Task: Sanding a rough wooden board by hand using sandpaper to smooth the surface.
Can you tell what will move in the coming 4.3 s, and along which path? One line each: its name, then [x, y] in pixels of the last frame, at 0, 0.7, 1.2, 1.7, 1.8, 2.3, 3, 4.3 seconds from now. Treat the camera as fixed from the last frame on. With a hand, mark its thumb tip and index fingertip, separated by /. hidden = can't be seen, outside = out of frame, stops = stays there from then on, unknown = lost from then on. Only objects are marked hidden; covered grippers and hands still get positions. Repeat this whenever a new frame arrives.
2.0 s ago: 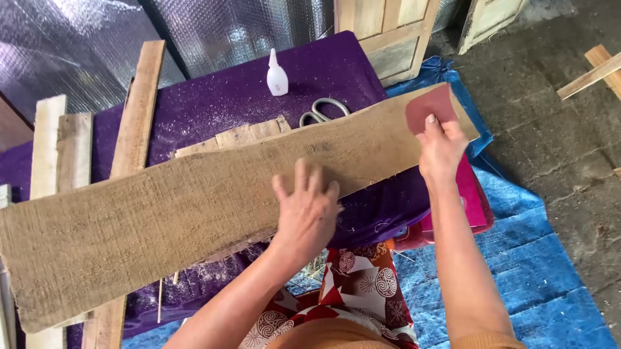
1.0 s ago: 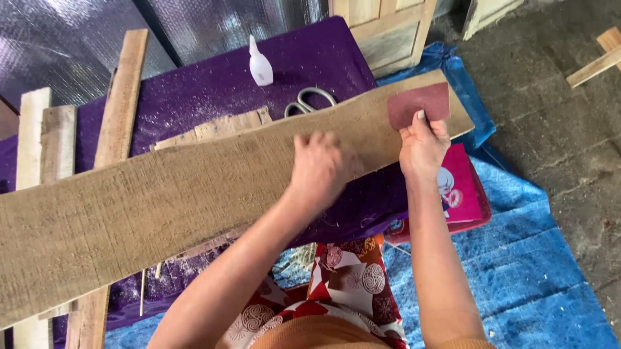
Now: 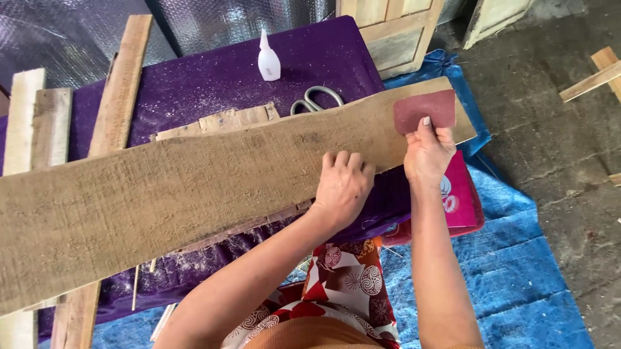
red sandpaper with white backing: [424, 111] [422, 109] [422, 111] [423, 110] [424, 110] [423, 110] [423, 111] [403, 126]
left hand: [365, 182]/[363, 172] [349, 185]/[352, 184] [360, 184]/[359, 177] [355, 181]/[356, 180] [363, 180]/[364, 177] [373, 184]/[373, 177] [168, 278]/[161, 248] [206, 228]/[204, 220]
right hand: [425, 119]/[433, 110] [422, 115]/[432, 105] [423, 118]/[433, 109] [423, 115]/[434, 105] [424, 115]/[435, 104] [423, 116]/[433, 106] [424, 117]/[432, 105] [404, 139]/[400, 129]

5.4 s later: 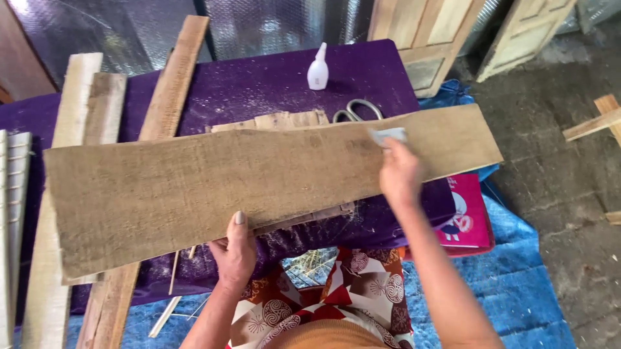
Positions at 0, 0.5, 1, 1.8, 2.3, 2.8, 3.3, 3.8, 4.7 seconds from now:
red sandpaper with white backing: [388, 137] [420, 98] [354, 121] [310, 139] [426, 139] [306, 176] [419, 166] [310, 195] [389, 184]
left hand: [244, 223]/[239, 219] [247, 219]/[253, 225] [253, 214]/[262, 232] [246, 212]/[253, 230] [240, 209]/[232, 235] [238, 217]/[242, 228] [241, 216]/[231, 220] [236, 223]/[240, 226] [248, 206]/[248, 237]
right hand: [389, 153]/[384, 142] [419, 110]/[421, 105] [352, 137]/[345, 129] [314, 159]/[306, 144] [428, 147]/[426, 144] [305, 190]/[291, 175] [418, 179]/[417, 176] [309, 211]/[295, 198] [385, 200]/[383, 188]

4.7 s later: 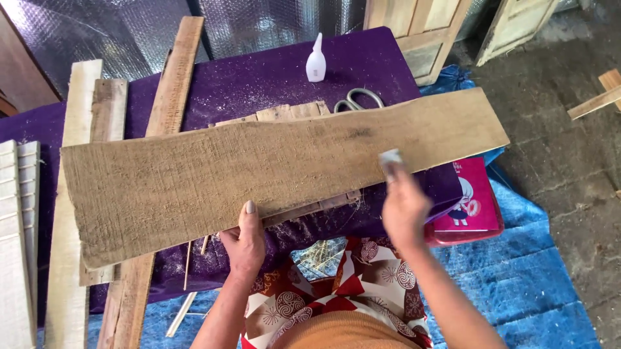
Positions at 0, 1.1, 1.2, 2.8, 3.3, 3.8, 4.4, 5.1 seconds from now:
long wide rough wooden board: [289, 165] [294, 161] [292, 160] [296, 116] [376, 103] [463, 89] [308, 167] [286, 173]
red sandpaper with white backing: [391, 162] [325, 172] [292, 183] [369, 100] [481, 48] outside [358, 179] [390, 190]
left hand: [253, 194]/[255, 224] [257, 203]/[264, 222] [254, 204]/[266, 223] [250, 152]/[256, 141] [358, 132]/[351, 107] [397, 65]/[362, 48] [228, 141]/[222, 147] [304, 151]/[304, 123]
right hand: [389, 179]/[385, 167] [335, 190]/[323, 178] [300, 198]/[285, 186] [379, 106]/[372, 98] unknown

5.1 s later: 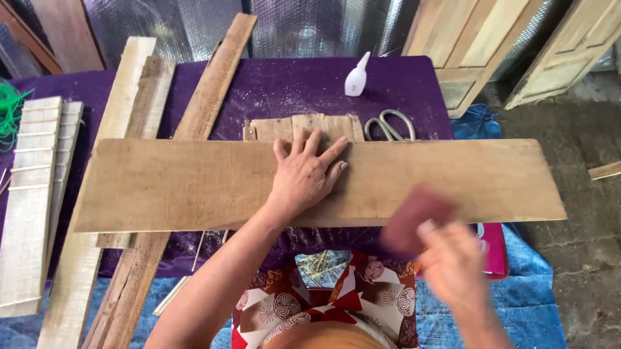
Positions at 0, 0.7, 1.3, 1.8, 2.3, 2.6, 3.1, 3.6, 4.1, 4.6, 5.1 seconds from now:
red sandpaper with white backing: [417, 220] [474, 155] [415, 151] [424, 154] [533, 143] [433, 154] [539, 144] [451, 143] [519, 150] [524, 155] [487, 150]
right hand: [424, 222]/[437, 233] [480, 169]/[467, 159] [421, 163]/[402, 153] [434, 165]/[424, 160] [520, 150]/[512, 149] [439, 168]/[428, 156] [534, 157]/[542, 145] [462, 161]/[453, 146] [514, 165]/[503, 154] [517, 164]/[510, 154] [494, 171]/[476, 155]

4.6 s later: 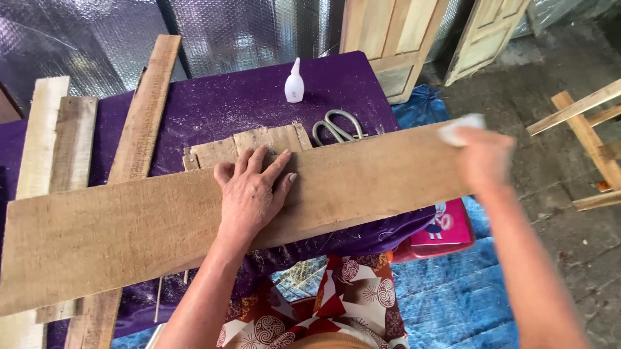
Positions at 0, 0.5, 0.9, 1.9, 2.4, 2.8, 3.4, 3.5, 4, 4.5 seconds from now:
red sandpaper with white backing: [462, 130] [428, 133] [411, 140] [487, 134] [333, 177] [482, 127] [433, 140] [436, 146] [296, 193] [383, 185]
left hand: [291, 178]/[287, 154] [291, 178]/[286, 154] [289, 176]/[284, 152] [284, 176]/[284, 155] [285, 175]/[286, 155] [285, 175]/[284, 154] [286, 173]/[286, 154] [286, 173]/[285, 154] [272, 174]/[268, 151] [269, 172]/[265, 153]
right hand: [457, 140]/[450, 132] [438, 151]/[420, 139] [428, 152]/[408, 142] [499, 138]/[486, 136] [358, 187]/[329, 182] [492, 143]/[480, 131] [456, 154]/[441, 142] [453, 160]/[436, 147] [320, 197]/[296, 194] [405, 194]/[380, 191]

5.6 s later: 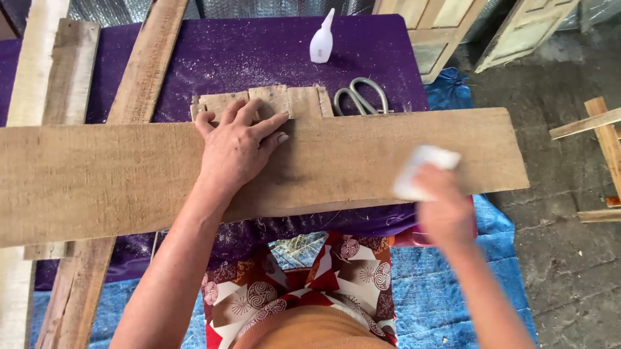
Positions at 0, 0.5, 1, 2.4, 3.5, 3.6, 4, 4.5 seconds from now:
long wide rough wooden board: [254, 170] [254, 170] [255, 168] [259, 168] [267, 172] [281, 172] [286, 169] [295, 167]
red sandpaper with white backing: [424, 174] [387, 180] [522, 169] [479, 180] [509, 168] [506, 170] [474, 159] [259, 188]
left hand: [282, 138]/[285, 119] [302, 152]/[298, 117] [307, 153]/[299, 118] [309, 153]/[297, 116] [307, 154]/[295, 120] [305, 155]/[294, 122] [216, 164]/[200, 134] [222, 173]/[210, 148]
right hand: [432, 185]/[420, 179] [398, 191]/[387, 183] [517, 179]/[509, 174] [481, 191]/[475, 184] [515, 190]/[505, 173] [511, 189]/[506, 172] [469, 176]/[468, 168] [268, 204]/[249, 198]

